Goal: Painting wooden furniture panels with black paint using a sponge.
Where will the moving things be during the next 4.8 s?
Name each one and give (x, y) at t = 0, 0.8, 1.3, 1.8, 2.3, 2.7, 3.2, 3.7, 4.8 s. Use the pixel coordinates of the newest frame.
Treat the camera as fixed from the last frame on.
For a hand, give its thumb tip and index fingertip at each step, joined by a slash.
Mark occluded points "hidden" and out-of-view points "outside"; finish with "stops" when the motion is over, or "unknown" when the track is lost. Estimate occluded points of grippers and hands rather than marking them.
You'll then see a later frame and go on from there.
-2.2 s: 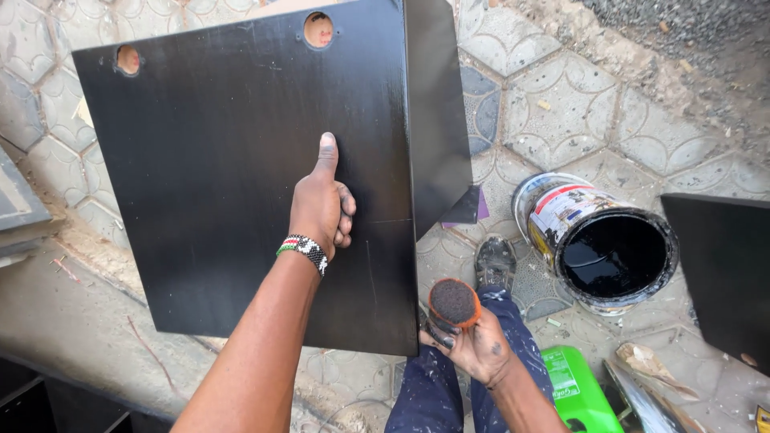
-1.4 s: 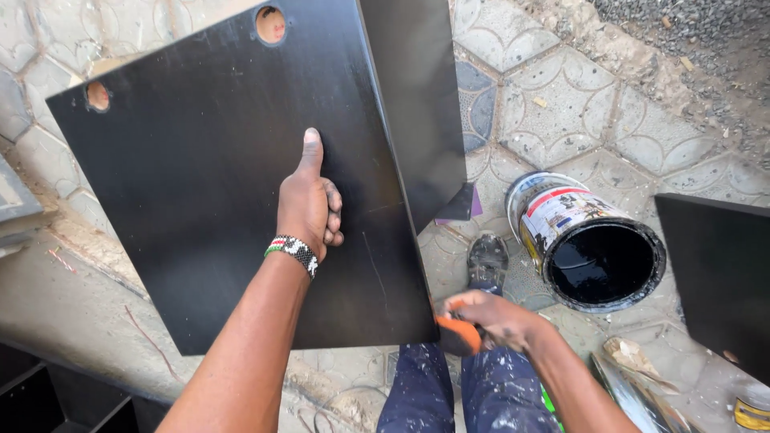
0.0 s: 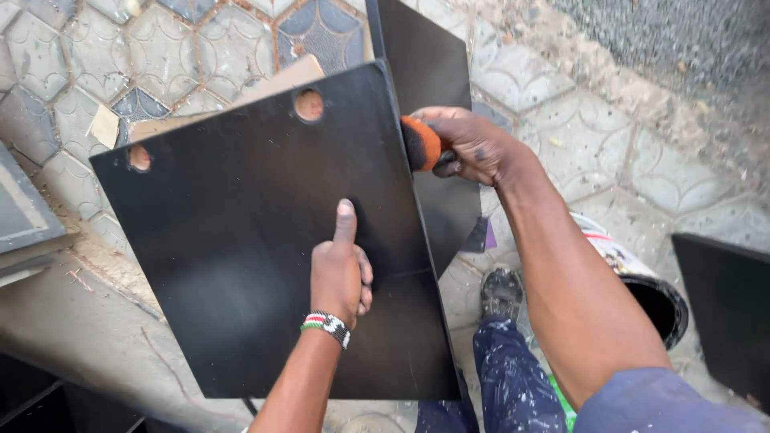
orange sponge pad: (419, 143) (467, 367) (482, 417) outside (553, 426) outside (483, 302) (461, 360) (607, 351)
black panel with two holes: (286, 241) (286, 241) (286, 241) (271, 249) (281, 225) (286, 229) (304, 277) stops
left hand: (339, 205)/(366, 277) (313, 210)/(348, 270) outside (397, 398)/(402, 375) (419, 379)/(431, 351) (395, 398)/(405, 379) (397, 422)/outside (391, 291)/(402, 370) (432, 375)/(448, 421)
right hand: (408, 124)/(407, 129) (469, 353)/(459, 358) (477, 389)/(457, 386) (499, 408)/(477, 397) (517, 414)/(526, 392) (492, 423)/(484, 409) (501, 298)/(482, 272) (449, 342)/(439, 342) (608, 369)/(619, 343)

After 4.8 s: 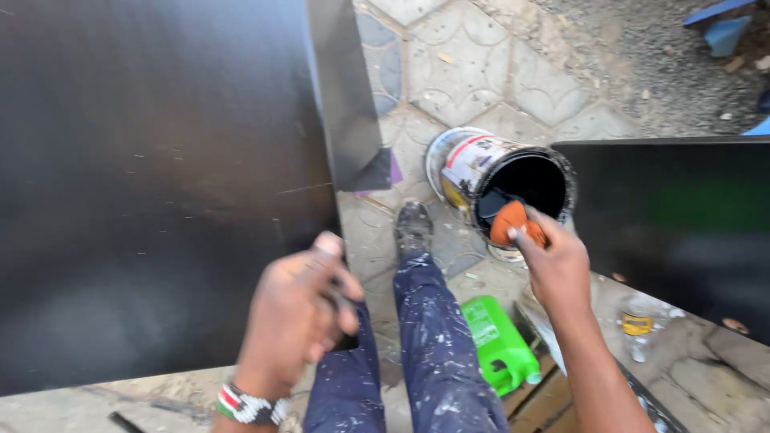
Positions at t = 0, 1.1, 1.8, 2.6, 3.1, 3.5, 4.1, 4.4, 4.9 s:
orange sponge pad: (513, 224) (521, 188) (539, 216) (557, 421) (532, 402) (495, 394) (481, 384) (475, 379) (529, 349)
green plastic jug: (498, 345) (498, 345) (498, 345) (498, 345) (484, 359) (468, 348) (460, 342) (455, 336) (480, 321)
small white jug cap: (533, 378) (533, 378) (533, 378) (533, 378) (528, 366) (508, 361) (475, 352) (476, 352) (471, 328)
left hand: (325, 240)/(352, 290) (498, 244)/(473, 219) (490, 225)/(474, 209) (513, 366)/(508, 377) (533, 378)/(524, 366) (484, 358)/(478, 349) (475, 350)/(471, 350) (475, 355)/(469, 353) (475, 336)/(470, 326)
right hand: (515, 238)/(523, 215) (537, 176)/(531, 182) (554, 198)/(544, 201) outside/(555, 411) (516, 400)/(523, 398) (491, 393)/(494, 386) (475, 385)/(477, 376) (467, 384)/(473, 371) (518, 356)/(517, 353)

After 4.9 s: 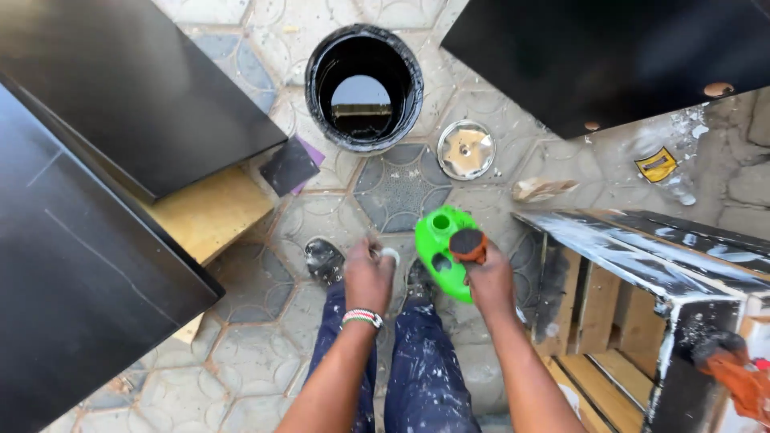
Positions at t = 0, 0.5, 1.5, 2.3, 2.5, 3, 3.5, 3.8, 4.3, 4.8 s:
orange sponge pad: (468, 245) (436, 107) (406, 82) (408, 77) (436, 124) (508, 275) (536, 271) (540, 274) (551, 274) (374, 238)
green plastic jug: (448, 253) (490, 199) (512, 182) (498, 180) (461, 197) (460, 269) (493, 247) (500, 256) (506, 255) (479, 239)
small white jug cap: (389, 256) (373, 208) (361, 205) (364, 203) (378, 200) (465, 265) (523, 253) (516, 266) (524, 266) (505, 241)
left hand: (386, 260)/(381, 254) (357, 210)/(355, 204) (338, 204)/(339, 195) (343, 204)/(344, 199) (360, 201)/(362, 199) (458, 266)/(454, 265) (516, 252)/(515, 249) (510, 261)/(504, 258) (515, 266)/(505, 266) (394, 251)/(399, 247)
right hand: (461, 258)/(460, 256) (446, 152)/(440, 160) (433, 111)/(436, 114) (429, 115)/(431, 122) (440, 166)/(439, 169) (481, 276)/(485, 277) (520, 261)/(518, 263) (522, 268)/(508, 291) (532, 280)/(523, 298) (406, 261)/(402, 256)

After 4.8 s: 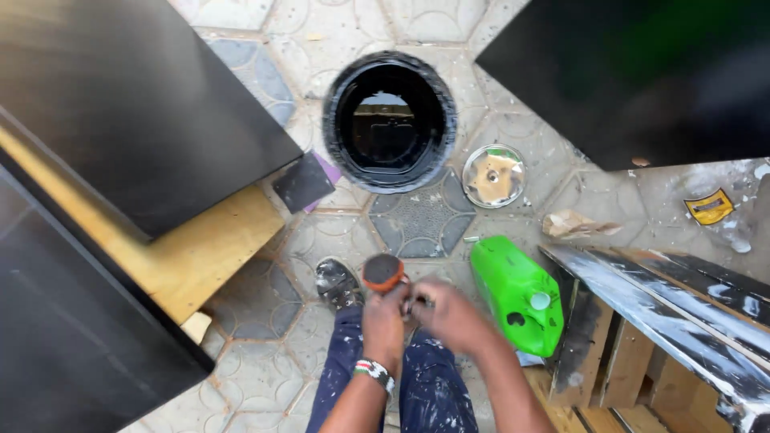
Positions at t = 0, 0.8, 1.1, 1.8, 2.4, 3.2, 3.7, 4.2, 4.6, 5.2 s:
orange sponge pad: (383, 273) (280, 205) (279, 177) (290, 197) (305, 217) (311, 219) (299, 231) (288, 192) (278, 187) (276, 225)
can of black paint: (389, 121) (370, 138) (377, 140) (382, 148) (392, 162) (395, 165) (378, 169) (370, 137) (364, 132) (348, 134)
left hand: (404, 290)/(409, 283) (302, 212)/(309, 199) (312, 185)/(322, 164) (320, 197)/(340, 182) (334, 213)/(341, 189) (330, 213)/(343, 191) (322, 229)/(326, 205) (311, 188)/(314, 160) (303, 182)/(307, 154) (301, 211)/(318, 202)
right hand: (418, 300)/(412, 293) (420, 201)/(424, 146) (460, 198)/(451, 146) (480, 194)/(474, 151) (486, 195)/(482, 160) (484, 197)/(481, 154) (471, 189)/(467, 160) (470, 168)/(450, 124) (467, 166)/(445, 115) (454, 142)/(471, 106)

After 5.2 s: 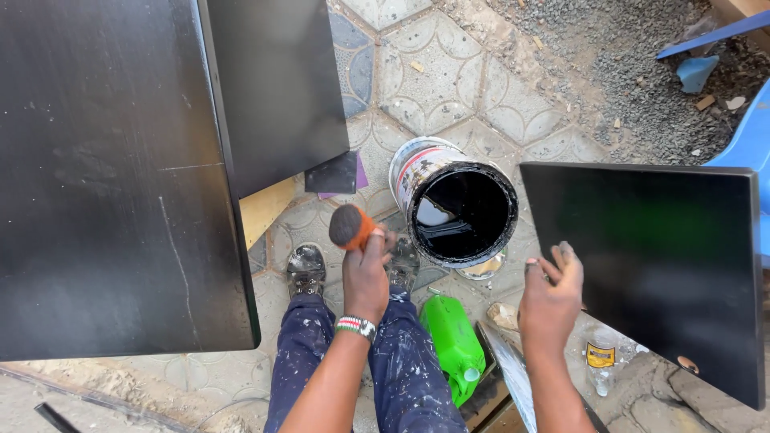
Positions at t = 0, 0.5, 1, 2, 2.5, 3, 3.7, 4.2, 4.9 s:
orange sponge pad: (350, 227) (429, 291) (449, 271) (457, 188) (445, 193) (439, 208) (463, 216) (300, 199) (239, 187)
left hand: (383, 235)/(392, 231) (445, 317)/(445, 324) (412, 284)/(418, 294) (368, 281)/(373, 261) (378, 253)/(385, 239) (393, 245)/(400, 227) (401, 261)/(411, 259) (131, 235)/(170, 275) (78, 154)/(130, 222)
right hand: (524, 267)/(549, 249) (450, 281)/(438, 278) (470, 263)/(455, 258) (460, 183)/(460, 184) (462, 182)/(459, 185) (452, 199)/(452, 199) (463, 204)/(458, 219) (297, 193)/(296, 172) (263, 208)/(228, 198)

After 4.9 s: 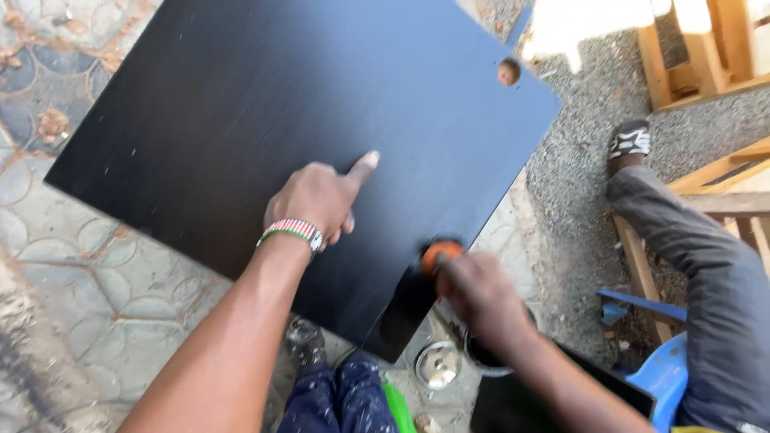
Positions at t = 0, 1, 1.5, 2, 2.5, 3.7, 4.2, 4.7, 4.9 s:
orange sponge pad: (443, 255) (467, 174) (399, 276) (511, 376) (485, 311) (484, 331) (530, 312) (456, 234) (409, 237)
left hand: (367, 156)/(346, 221) (357, 127)/(339, 210) (376, 124)/(353, 207) (429, 391)/(431, 391) (480, 359)/(462, 333) (476, 328)/(467, 318) (478, 361)/(476, 351) (332, 176)/(318, 224) (332, 150)/(318, 207)
right hand: (445, 278)/(434, 258) (472, 189)/(472, 180) (405, 291)/(406, 285) (514, 382)/(521, 371) (490, 316)/(485, 316) (496, 328)/(495, 328) (541, 316)/(525, 311) (476, 230)/(469, 224) (413, 237)/(418, 224)

